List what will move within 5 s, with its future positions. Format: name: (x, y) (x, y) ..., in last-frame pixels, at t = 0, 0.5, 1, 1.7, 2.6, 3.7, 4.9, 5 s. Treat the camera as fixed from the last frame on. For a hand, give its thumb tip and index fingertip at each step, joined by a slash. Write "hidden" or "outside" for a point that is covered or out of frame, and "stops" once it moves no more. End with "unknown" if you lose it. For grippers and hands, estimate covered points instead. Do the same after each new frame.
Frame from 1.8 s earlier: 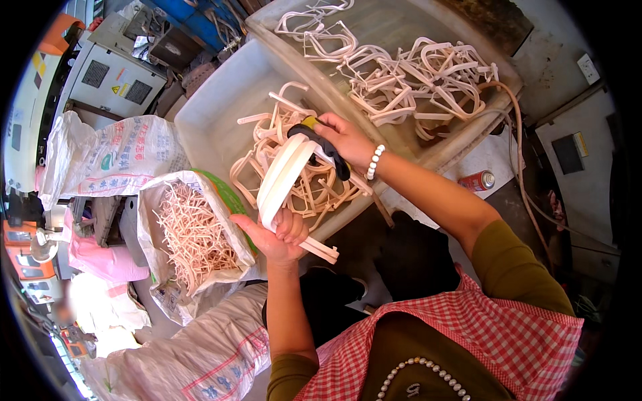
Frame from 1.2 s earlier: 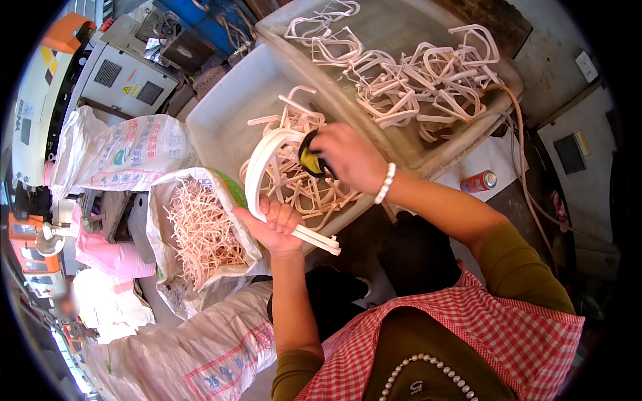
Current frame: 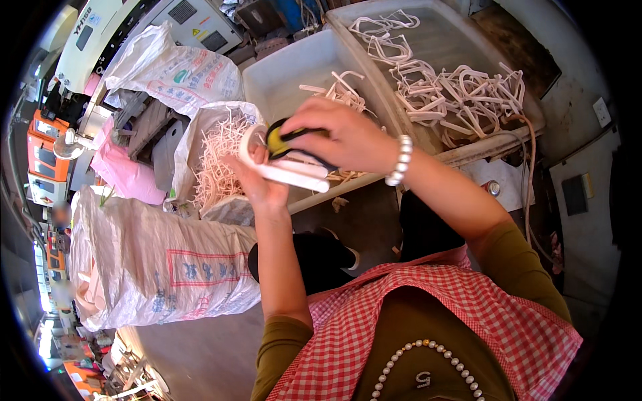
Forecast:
bunch of pink U-shaped plastic handles: (259, 155) (253, 168) (272, 151) (285, 153) (299, 154) (238, 158) (103, 245) (99, 243)
yellow and black cloth: (283, 140) (355, 160) (299, 167) (330, 169) (437, 162) hidden hidden hidden
left hand: (220, 157)/(250, 151) (213, 163)/(239, 160) (241, 151)/(276, 145) (280, 143)/(296, 144) (321, 153)/(318, 140) (221, 278)/(178, 242) (88, 274)/(86, 257) (86, 269)/(83, 258)
right hand: (300, 144)/(289, 132) (365, 163)/(357, 162) (312, 173)/(305, 166) (348, 182)/(337, 177) (438, 151)/(439, 151) (246, 129)/(247, 123) (108, 267)/(121, 243) (108, 272)/(117, 249)

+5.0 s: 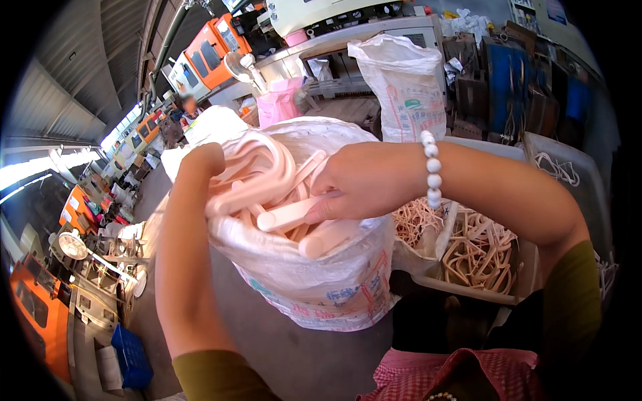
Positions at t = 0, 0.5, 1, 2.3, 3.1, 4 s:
bunch of pink U-shaped plastic handles: (276, 170) (230, 176) (271, 179) (272, 166) (268, 170) (252, 176)
left hand: (213, 171)/(217, 159) (202, 169)/(194, 159) (247, 168)/(229, 157) (203, 233)/(206, 243) (278, 181)/(266, 169) (162, 171)/(220, 131)
right hand: (318, 217)/(336, 204) (429, 190)/(420, 155) (454, 174)/(444, 165) (233, 195)/(221, 193) (272, 163)/(264, 163) (266, 164)/(264, 154)

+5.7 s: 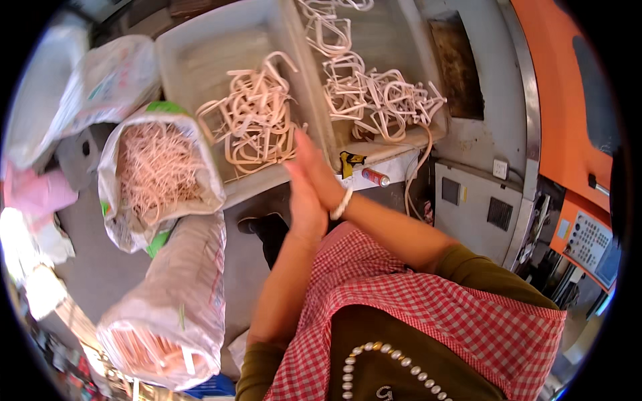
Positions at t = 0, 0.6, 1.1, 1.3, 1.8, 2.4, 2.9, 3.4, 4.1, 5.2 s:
pink plastic handle with sprue: hidden (342, 93) (342, 93) (342, 93) (342, 93) (342, 96) (340, 102) (339, 107) (339, 107) hidden
left hand: (290, 162)/(310, 143) (340, 117)/(345, 122) (339, 114)/(345, 118) (344, 119)/(349, 124) (344, 116)/(349, 120) (332, 107)/(327, 105) (338, 112)/(337, 108) (331, 125)/(328, 128) (359, 110)/(369, 110) (247, 262)/(243, 260)
right hand: (302, 156)/(297, 137) (348, 119)/(340, 122) (343, 115)/(340, 116) (356, 117)/(346, 118) (349, 107)/(348, 111) (350, 100)/(348, 104) (346, 106)/(348, 105) (360, 121)/(355, 124) (376, 109)/(363, 111) (370, 96)/(367, 77)

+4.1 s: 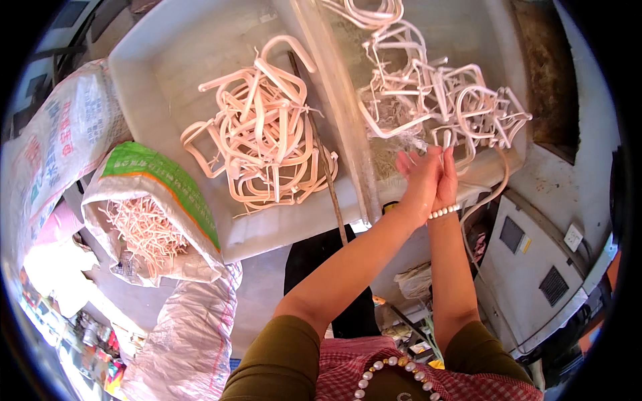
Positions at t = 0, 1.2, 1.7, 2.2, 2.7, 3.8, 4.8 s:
bunch of pink U-shaped plastic handles: hidden (145, 399) (145, 399) (145, 399) (136, 376) outside (144, 400)
left hand: (419, 148)/(436, 150) outside outside outside (159, 392)/(156, 391) outside outside
right hand: (448, 148)/(425, 145) (457, 198)/(460, 146) (396, 302)/(413, 268) (363, 309)/(374, 278) (329, 321)/(334, 300) outside outside

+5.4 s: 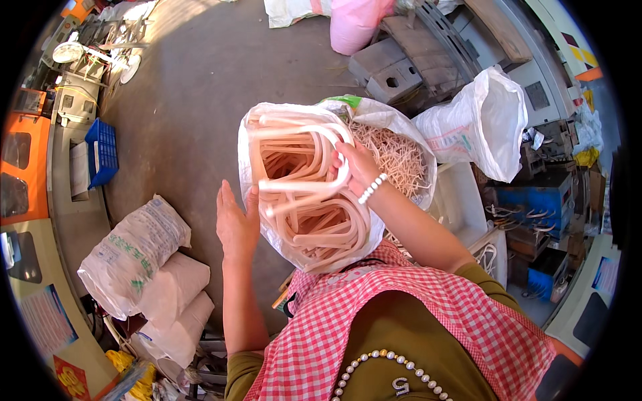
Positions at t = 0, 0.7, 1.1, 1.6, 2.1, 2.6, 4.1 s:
bunch of pink U-shaped plastic handles: (339, 152) (330, 139) (328, 139) (326, 138) (329, 139) (329, 136) (336, 147)
small stack of pink U-shaped plastic handles: hidden (336, 227) (336, 227) (336, 227) (336, 227) (337, 221) (342, 197)
left hand: (257, 190)/(224, 182) (250, 201)/(246, 206) (252, 200)/(248, 201) (292, 211)/(275, 190) (288, 230)/(278, 220) (309, 201)/(305, 189) (321, 222)/(317, 209)
right hand: (337, 145)/(335, 143) (326, 149)/(346, 134) (308, 191)/(299, 164) (297, 177)/(295, 162) (303, 182)/(297, 166) (312, 176)/(306, 168) (326, 245)/(329, 240)

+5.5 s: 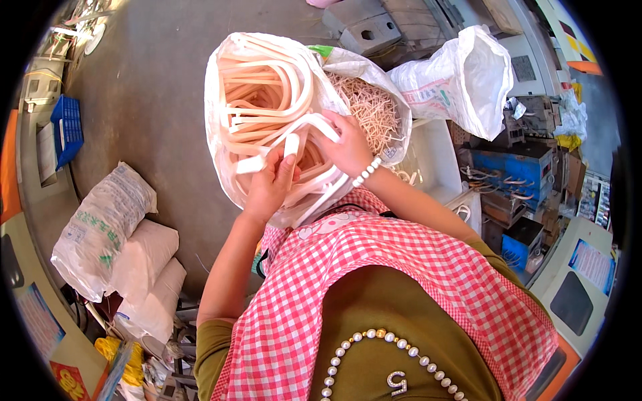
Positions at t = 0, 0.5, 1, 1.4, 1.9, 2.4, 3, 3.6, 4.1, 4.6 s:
bunch of pink U-shaped plastic handles: (299, 82) (299, 82) (299, 82) (299, 82) (297, 81) (299, 84) (300, 79) (310, 75) (308, 76) (308, 66)
small stack of pink U-shaped plastic handles: (313, 125) (316, 126) (311, 126) (319, 134) (329, 154) stops
left hand: (291, 158)/(295, 158) (306, 157)/(308, 154) (323, 188)/(319, 184) (324, 197)/(312, 184) (305, 134)/(297, 111) (253, 80)/(250, 50) (249, 75)/(248, 67) (248, 66)/(244, 63) (222, 84)/(223, 78) (225, 89)/(221, 79)
right hand: (321, 137)/(324, 112) (326, 138)/(327, 119) (332, 144)/(333, 126) (342, 173)/(338, 152) (301, 95)/(311, 84) (311, 95)/(322, 84) (313, 90)/(322, 72) (321, 76)/(324, 65) (314, 76)/(314, 67) (301, 78)/(305, 57)

